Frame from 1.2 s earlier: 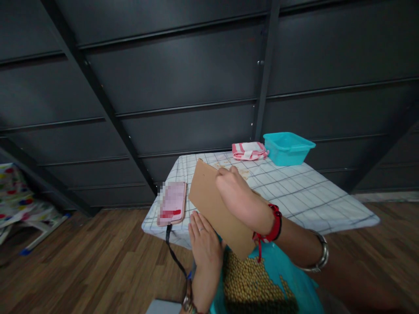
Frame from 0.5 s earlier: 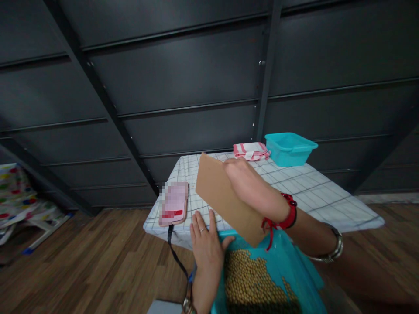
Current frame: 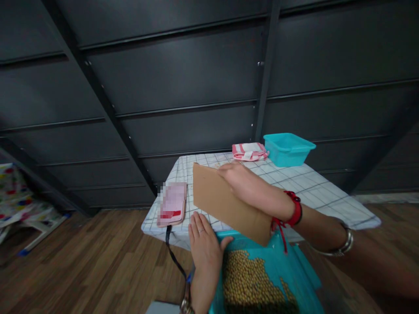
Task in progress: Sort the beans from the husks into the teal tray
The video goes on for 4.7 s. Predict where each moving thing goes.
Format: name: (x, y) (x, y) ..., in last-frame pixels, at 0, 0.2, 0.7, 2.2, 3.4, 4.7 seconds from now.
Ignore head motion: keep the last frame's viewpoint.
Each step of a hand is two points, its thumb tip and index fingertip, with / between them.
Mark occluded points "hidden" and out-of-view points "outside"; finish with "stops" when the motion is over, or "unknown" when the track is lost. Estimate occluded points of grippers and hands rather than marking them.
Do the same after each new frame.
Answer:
brown cardboard sheet: (230, 204) (233, 193) (241, 182) (240, 188) (228, 180) (239, 193)
right hand: (228, 178)/(217, 180) (230, 169)/(219, 171) (259, 174)/(246, 177) (265, 186)/(249, 190) (248, 178)/(234, 181) (265, 190)/(248, 191)

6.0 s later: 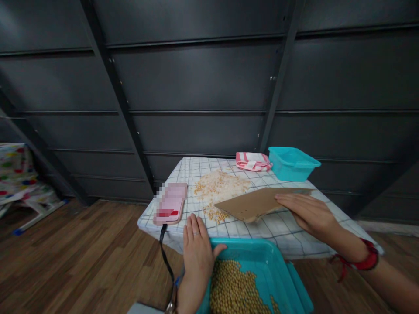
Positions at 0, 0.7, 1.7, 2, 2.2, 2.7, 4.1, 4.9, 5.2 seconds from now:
brown cardboard sheet: (261, 202) (256, 207) (267, 217) (273, 208) (273, 217) (274, 209) hidden (244, 199) (249, 197)
right hand: (294, 206)/(277, 199) (290, 209)/(274, 203) (304, 218)/(281, 215) (309, 212)/(286, 206) (309, 220)/(286, 215) (307, 215)/(285, 208) unknown

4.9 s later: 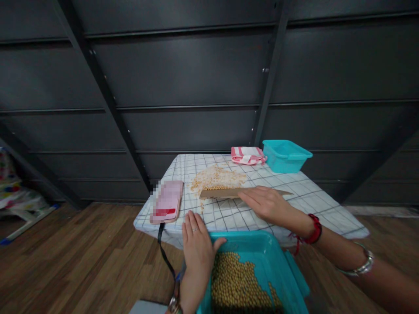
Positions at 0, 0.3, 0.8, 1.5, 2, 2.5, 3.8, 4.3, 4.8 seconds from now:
brown cardboard sheet: (241, 193) (246, 190) (249, 194) (251, 192) (252, 194) (258, 192) (273, 191) (269, 195) (253, 197)
right hand: (248, 198)/(240, 197) (259, 193)/(247, 192) (263, 196)/(251, 196) (268, 194)/(254, 195) (269, 196)/(255, 197) (278, 197)/(262, 196) (295, 192)/(279, 192) (289, 196)/(274, 196) (273, 198)/(260, 197)

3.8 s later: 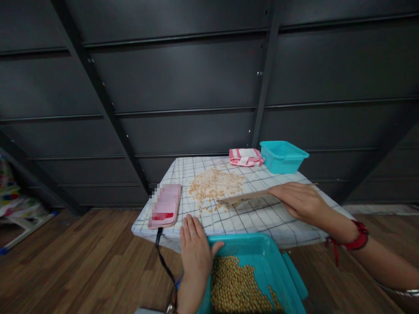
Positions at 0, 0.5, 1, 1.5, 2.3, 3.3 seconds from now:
brown cardboard sheet: (263, 194) (260, 197) (243, 199) (261, 220) (259, 223) (280, 203)
left hand: (221, 239)/(195, 218) (221, 238)/(195, 217) (220, 240)/(194, 218) (215, 238)/(193, 219) (211, 236)/(193, 218) (221, 238)/(195, 218)
right hand: (284, 194)/(269, 195) (278, 198)/(263, 198) (263, 200)/(250, 200) (294, 216)/(275, 218) (289, 226)/(272, 228) (308, 204)/(289, 206)

